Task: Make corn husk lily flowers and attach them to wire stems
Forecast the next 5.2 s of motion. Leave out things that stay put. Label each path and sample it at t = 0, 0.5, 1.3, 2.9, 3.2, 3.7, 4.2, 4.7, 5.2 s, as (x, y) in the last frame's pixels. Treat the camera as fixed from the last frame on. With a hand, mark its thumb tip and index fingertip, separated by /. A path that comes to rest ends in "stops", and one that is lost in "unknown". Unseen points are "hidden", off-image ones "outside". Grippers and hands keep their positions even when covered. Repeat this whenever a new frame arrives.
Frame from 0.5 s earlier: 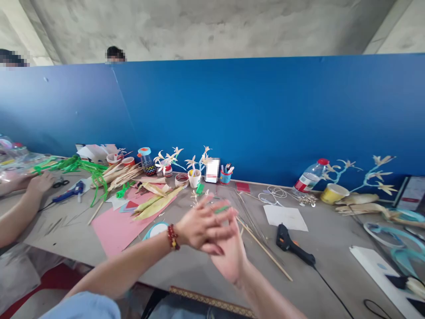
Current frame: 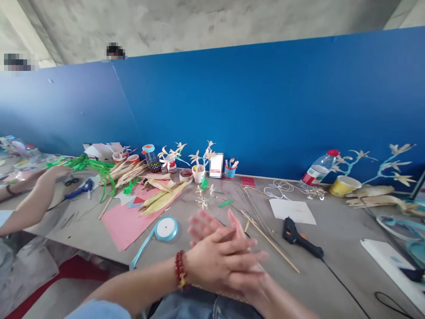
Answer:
large pale corn husk: (159, 185) (159, 185) (159, 185) (169, 193) (190, 228) (208, 254) (216, 222) (212, 232) (210, 232)
left hand: (219, 237)/(221, 229) (206, 210)/(220, 215) (179, 213)/(187, 210) (169, 203)/(175, 203) (188, 236)/(193, 237) (201, 266)/(209, 265) (210, 231)/(213, 228) (214, 226)/(218, 225) (216, 228)/(222, 226)
right hand: (233, 213)/(209, 226) (217, 265)/(208, 246) (251, 234)/(255, 247) unknown

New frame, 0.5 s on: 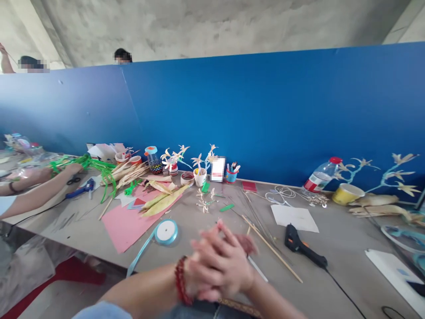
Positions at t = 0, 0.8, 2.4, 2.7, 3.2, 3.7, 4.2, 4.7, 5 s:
large pale corn husk: (160, 187) (160, 187) (170, 195) (191, 230) (209, 258) (217, 226) (214, 236) (211, 235) (212, 227)
left hand: (208, 213)/(221, 218) (180, 215)/(188, 212) (170, 205)/(176, 206) (188, 240)/(194, 240) (201, 270)/(210, 270) (211, 235)/(215, 232) (216, 229)/(220, 229) stops
right hand: (218, 269)/(209, 250) (252, 239)/(256, 252) unknown

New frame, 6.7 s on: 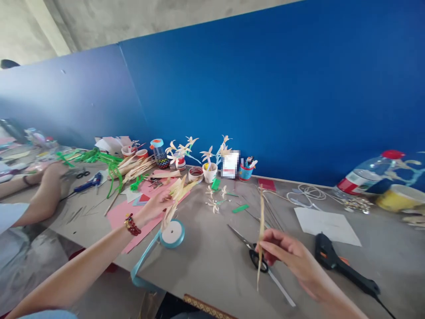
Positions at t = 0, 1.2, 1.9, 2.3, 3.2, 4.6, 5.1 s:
narrow corn husk strip: (261, 237) (249, 247) (268, 238) (248, 215) (258, 211) (272, 227) (275, 223)
long wooden stick: (300, 265) (300, 265) (300, 265) (297, 258) (251, 224) (243, 233) (241, 235)
left hand: (176, 202)/(173, 200) (252, 256)/(245, 259) (239, 255)/(237, 263) (228, 232)/(229, 241) (232, 225)/(232, 230) (235, 224)/(240, 240) (238, 232)/(236, 241)
right hand: (260, 241)/(263, 250) (252, 251)/(255, 259) (254, 241)/(260, 252) (286, 254)/(286, 258) (254, 229)/(251, 223) (246, 231)/(243, 239) (241, 237)/(240, 245)

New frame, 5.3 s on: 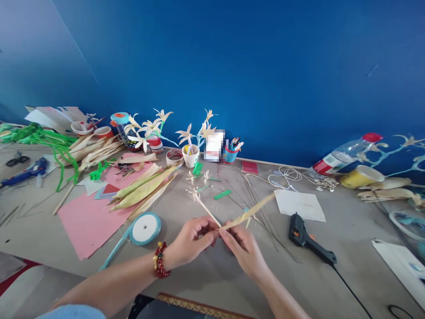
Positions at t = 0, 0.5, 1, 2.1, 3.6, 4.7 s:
narrow corn husk strip: (247, 214) (248, 214) (238, 211) (236, 217) (220, 234) (226, 227)
long wooden stick: (222, 228) (222, 229) (223, 233) (223, 228) (222, 239) (221, 240)
left hand: (219, 231)/(219, 236) (219, 231)/(219, 238) (218, 235)/(215, 243) (216, 227)/(212, 233) (218, 241)/(218, 245) (216, 239)/(214, 244)
right hand: (222, 229)/(223, 243) (224, 228)/(223, 246) (224, 232)/(226, 252) (225, 233)/(229, 245) (226, 232)/(235, 261) (222, 242)/(232, 268)

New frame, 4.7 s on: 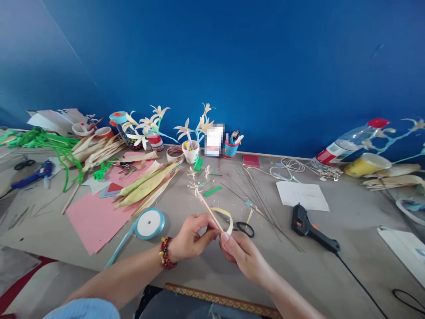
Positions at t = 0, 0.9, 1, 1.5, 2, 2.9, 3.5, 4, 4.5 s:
narrow corn husk strip: (228, 219) (236, 225) (240, 226) (243, 227) (242, 204) (226, 199) (234, 219) (235, 224) (224, 196)
long wooden stick: (222, 231) (233, 234) (236, 234) (260, 226) (268, 202) (235, 222) (233, 229) (250, 230) (379, 232)
left hand: (218, 231)/(216, 236) (217, 230)/(214, 235) (216, 227)/(213, 232) (212, 216)/(209, 220) (208, 209)/(206, 213) (206, 213)/(207, 213) (217, 226)/(218, 229) (211, 211)/(211, 218) (209, 206)/(209, 211)
right hand: (223, 234)/(234, 258) (237, 237)/(248, 260) (239, 235)/(250, 260) (262, 229)/(274, 256) (289, 209)/(262, 208) (235, 223)/(233, 234) (232, 228)/(239, 254) (252, 227)/(259, 257) (397, 219)/(361, 246)

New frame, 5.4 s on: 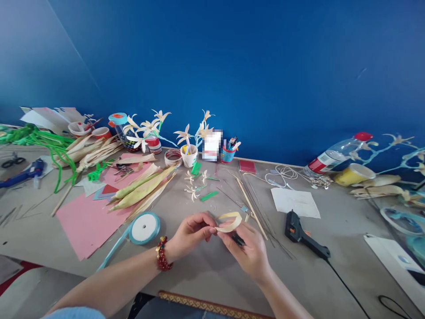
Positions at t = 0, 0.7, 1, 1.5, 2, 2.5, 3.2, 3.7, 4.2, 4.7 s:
narrow corn husk strip: (232, 224) (226, 218) (218, 209) (202, 207) (197, 202) (196, 202) (197, 202) (197, 198) (201, 206) (204, 208)
black-handled scissors: (234, 236) (234, 236) (234, 236) (232, 232) (217, 237) (210, 233) (212, 234) (227, 238) (224, 248) (223, 247)
left hand: (214, 228)/(214, 230) (218, 232)/(220, 228) (213, 227)/(210, 227) (199, 210)/(196, 213) (191, 199)/(187, 204) (196, 203)/(192, 210) (196, 202)/(192, 209) (195, 201)/(192, 208) (199, 204)/(197, 211) (202, 208)/(200, 214)
right hand: (223, 233)/(219, 232) (225, 234)/(224, 242) (228, 230)/(230, 236) (243, 237)/(244, 237) (228, 252)/(230, 247) (220, 250)/(221, 247) (216, 245)/(221, 248) (235, 251)/(239, 249) (232, 263)/(238, 257) (228, 260)/(237, 257)

